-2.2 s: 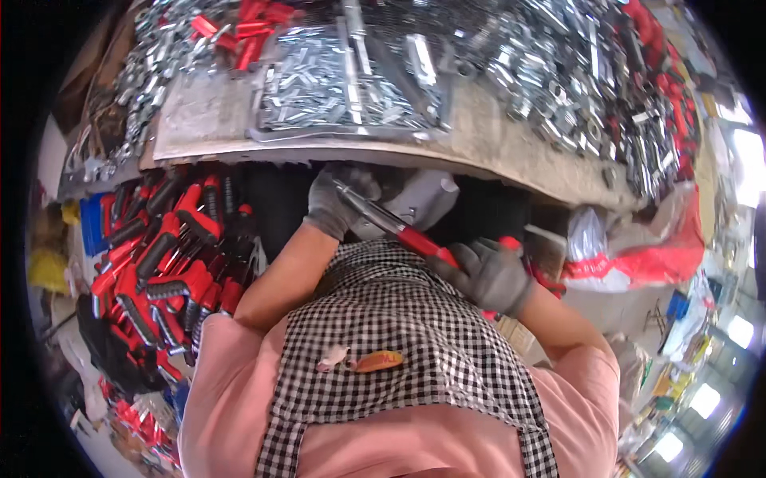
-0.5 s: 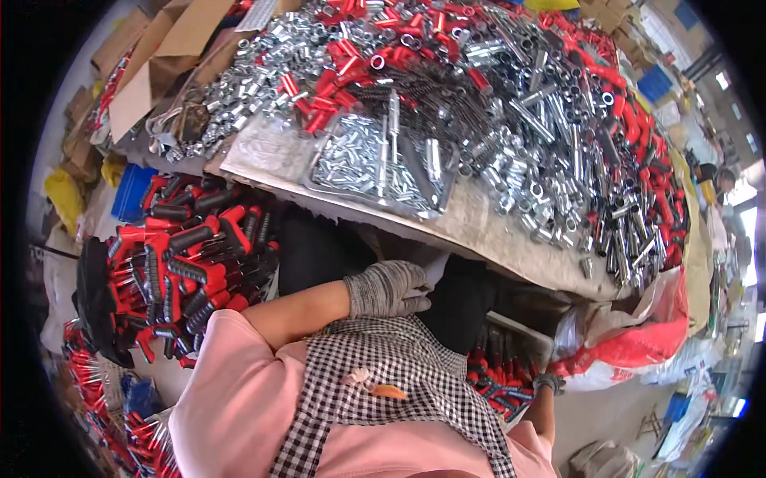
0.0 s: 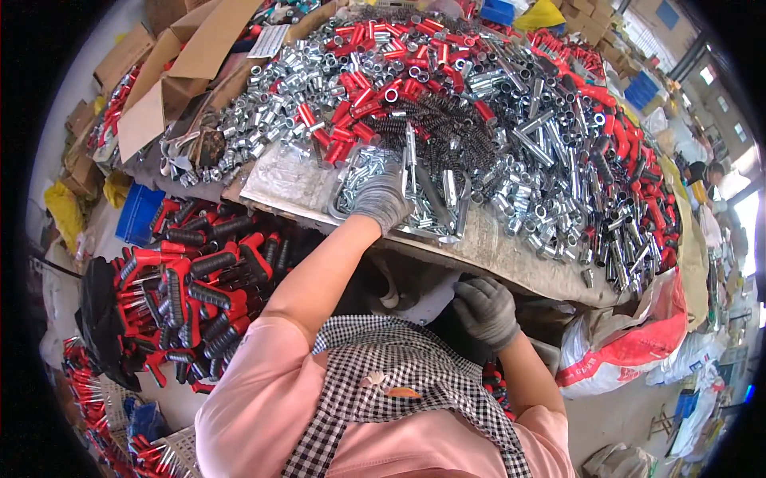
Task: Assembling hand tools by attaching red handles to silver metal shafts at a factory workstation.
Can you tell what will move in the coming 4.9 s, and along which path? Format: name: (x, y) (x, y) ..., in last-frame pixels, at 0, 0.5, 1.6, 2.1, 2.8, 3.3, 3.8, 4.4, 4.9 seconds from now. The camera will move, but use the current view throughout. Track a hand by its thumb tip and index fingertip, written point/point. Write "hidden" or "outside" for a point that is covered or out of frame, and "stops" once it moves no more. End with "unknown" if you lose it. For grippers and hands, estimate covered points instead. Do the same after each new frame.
silver metal inner shaft: hidden hidden (511, 246) (478, 258) (492, 257) (508, 258) (513, 263) (549, 251) (542, 258)
short silver metal sleeve: (450, 188) (450, 188) hidden (450, 204) (474, 220) (479, 238) (470, 249) (521, 236) (513, 237)
long silver metal barrel tube: hidden hidden hidden hidden hidden hidden hidden (554, 126) (533, 171)
left hand: (412, 207)/(392, 175) (404, 235)/(409, 224) (464, 185)/(483, 175) (459, 202)/(457, 181) (475, 158)/(462, 160) (462, 90)/(457, 92) (477, 252)/(489, 236) (546, 132)/(549, 125) (521, 152)/(526, 147)
right hand: (459, 302)/(459, 288) (429, 253)/(452, 212) (504, 262)/(497, 242) (474, 280)/(477, 264) (502, 267)/(485, 242) (511, 267)/(505, 253) (504, 274)/(512, 247) (544, 261)/(547, 251) (540, 270)/(545, 257)

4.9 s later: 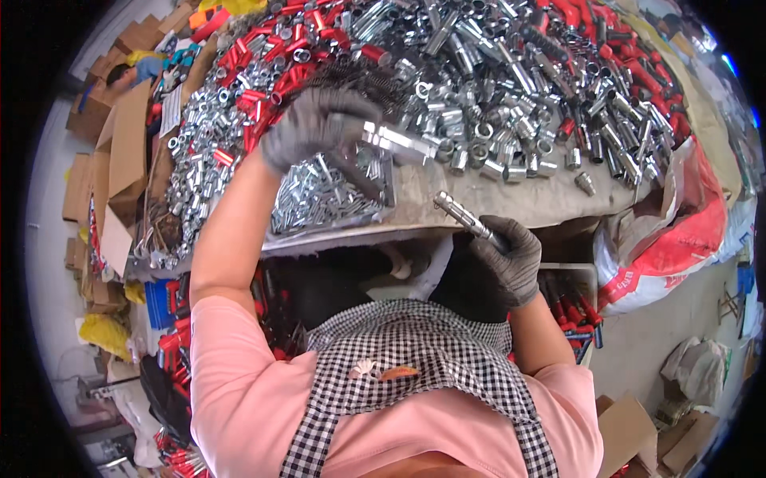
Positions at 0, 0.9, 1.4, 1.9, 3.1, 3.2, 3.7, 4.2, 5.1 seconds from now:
long silver metal barrel tube: (395, 141) (373, 274) (382, 280) (374, 299) (359, 296) (356, 277) (352, 259) (311, 299) (303, 345)
red cylindrical sleeve: hidden hidden hidden hidden hidden hidden (238, 138) (269, 266) (296, 298)
left hand: (361, 131)/(374, 117) (335, 209)/(322, 186) (347, 272)/(353, 264) (349, 279)/(352, 282) (341, 311)/(344, 286) (314, 255)/(322, 231) (247, 143)/(245, 129) (265, 282)/(267, 237) (293, 321)/(321, 308)
right hand: (476, 244)/(483, 223) (381, 299)/(384, 276) (388, 301)/(389, 279) (380, 318)/(384, 284) (396, 318)/(381, 290) (389, 303)/(381, 274) (373, 294)/(368, 266) (345, 320)/(335, 307) (357, 174)/(370, 162)

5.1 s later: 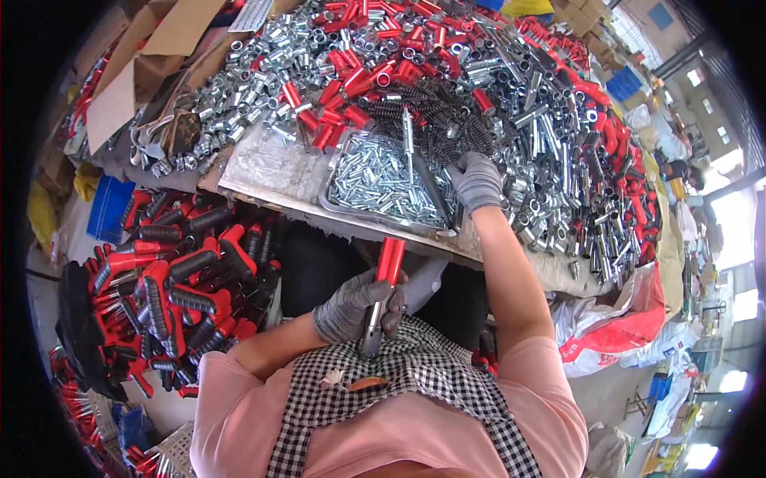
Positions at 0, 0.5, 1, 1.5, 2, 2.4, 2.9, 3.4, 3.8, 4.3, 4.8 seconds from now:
long silver metal barrel tube: (376, 317) (376, 312) (371, 315) (361, 277) (405, 243) (406, 250) (366, 272) (368, 308) (371, 318) (366, 292) (375, 296)
red cylindrical sleeve: (390, 261) (396, 265) (392, 273) (381, 247) (431, 233) (432, 239) (410, 268) (411, 312) (413, 323) (412, 300) (419, 306)
black coil spring: hidden hidden hidden (453, 132) (458, 223) (459, 227) (445, 266) hidden hidden hidden hidden
red and black pistol-grip handle: hidden hidden hidden hidden hidden (600, 145) (507, 276) (471, 316) (467, 322) (471, 304) (477, 304)
left hand: (389, 286)/(407, 281) (414, 304)/(403, 289) (409, 308)/(396, 294) (392, 279)/(382, 257) (436, 251)/(425, 230) (437, 263)/(432, 238) (398, 278)/(396, 255) (385, 328)/(395, 305) (392, 343)/(390, 330) (378, 318)/(393, 294) (388, 316)/(381, 301)
right hand: (448, 169)/(461, 166) (447, 171)/(460, 160) (449, 167)/(458, 159) (460, 144)/(461, 135) (527, 180)/(516, 163) (598, 142)/(598, 146) (519, 295)/(497, 243) (462, 325)/(447, 311) (460, 336)/(444, 326) (458, 315)/(444, 303) (462, 316)/(453, 300)

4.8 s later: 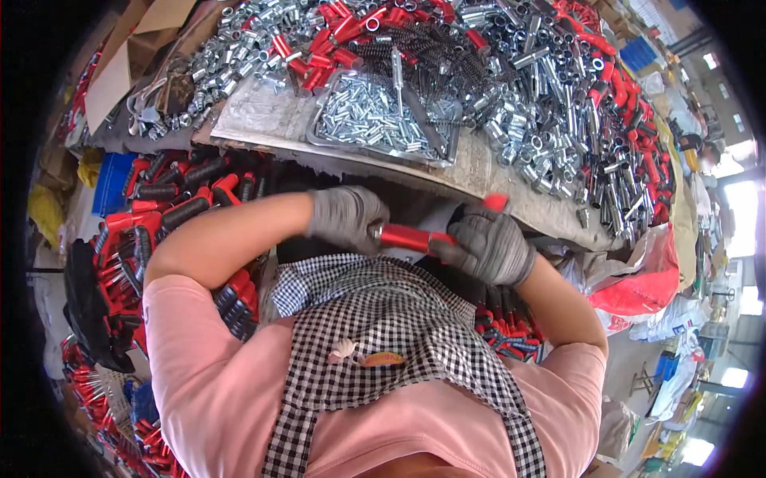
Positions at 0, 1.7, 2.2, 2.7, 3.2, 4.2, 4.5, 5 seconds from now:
long silver metal barrel tube: (357, 226) (326, 159) (281, 201) (281, 204) (269, 183) (262, 199) (256, 201) (291, 208)
red cylindrical sleeve: (406, 237) (380, 201) hidden hidden hidden hidden hidden hidden
red and black pistol-grip handle: (472, 237) (419, 234) (273, 271) (257, 255) (249, 224) (239, 238) (235, 243) (259, 259)
small silver nozzle tip: hidden hidden hidden hidden hidden hidden (314, 53) (313, 183)
left hand: (371, 248)/(364, 232) (320, 164)/(312, 141) (296, 203)/(305, 207) (285, 198)/(314, 200) (270, 173)/(303, 179) (263, 191)/(296, 199) (257, 195)/(292, 200) (302, 200)/(315, 170)
right hand: (456, 251)/(444, 229) (401, 250)/(405, 221) (348, 226)/(331, 187) (298, 55)/(300, 52) (332, 51)/(335, 47) (336, 62)/(315, 47) (314, 60)/(314, 51) (320, 193)/(302, 186)

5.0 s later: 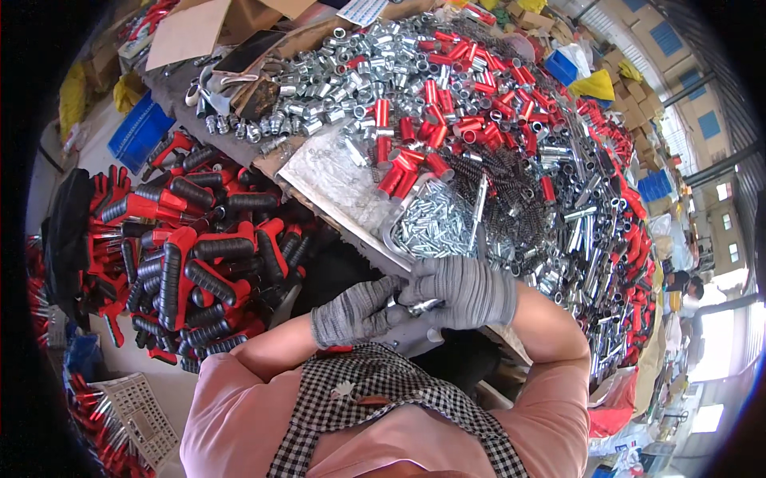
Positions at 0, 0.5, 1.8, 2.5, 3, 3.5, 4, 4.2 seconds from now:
long silver metal barrel tube: (385, 313) (387, 319) (358, 291) (436, 347) (422, 351) (427, 353) stops
red and black pistol-grip handle: (337, 348) (345, 355) (322, 340) (386, 380) (375, 368) (365, 355) (368, 352) (370, 350)
small silver nozzle tip: (421, 306) (413, 308) (382, 277) (460, 341) (473, 346) (482, 347) (474, 356) (476, 360)
silver metal end cap: hidden hidden (351, 114) (503, 343) (454, 348) (459, 350) (461, 359) (459, 359)
left hand: (405, 316)/(414, 285) (415, 328)/(431, 302) (384, 298)/(385, 261) (455, 366)/(460, 336) (446, 372)/(440, 344) (452, 371)/(446, 348) stops
right hand: (426, 318)/(409, 303) (431, 333)/(401, 297) (350, 119)/(347, 106) (505, 353)/(508, 330) (451, 368)/(463, 344) (492, 355)/(504, 320) (476, 373)/(479, 347) (467, 377)/(470, 353)

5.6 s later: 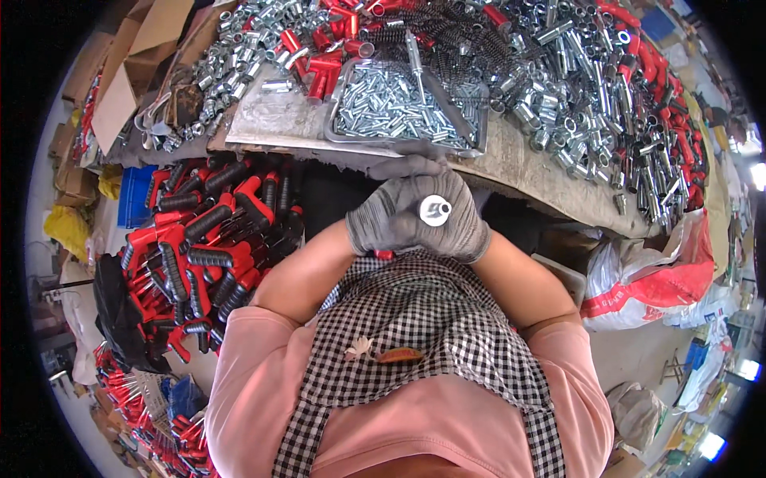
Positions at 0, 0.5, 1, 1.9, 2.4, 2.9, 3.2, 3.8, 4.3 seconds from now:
long silver metal barrel tube: (421, 222) (346, 200) hidden hidden hidden (456, 205) (494, 209) (563, 233) hidden
red cylindrical sleeve: hidden (406, 215) hidden hidden hidden (475, 221) (513, 233) (586, 257) hidden
red and black pistol-grip handle: (384, 253) (451, 241) (456, 259) hidden hidden (502, 246) (533, 262) (608, 288) hidden
small silver nozzle tip: (443, 209) (253, 179) hidden hidden hidden (440, 187) (468, 177) (534, 198) hidden
silver metal end cap: (433, 212) (288, 186) hidden hidden hidden (448, 196) (478, 191) (545, 211) hidden
left hand: (436, 199)/(439, 180) (367, 201)/(364, 211) (436, 226)/(447, 230) (445, 234)/(440, 215) (438, 233)/(430, 228) (421, 168)/(429, 177) (491, 139)/(484, 171) (489, 166)/(487, 155) (485, 221)/(484, 213)
right hand: (389, 242)/(383, 210) (454, 236)/(440, 200) (449, 248)/(445, 243) (429, 201)/(429, 189) (412, 202)/(413, 198) (508, 251)/(501, 229) (522, 251)/(492, 241) (600, 286)/(598, 265) (521, 263)/(527, 254)

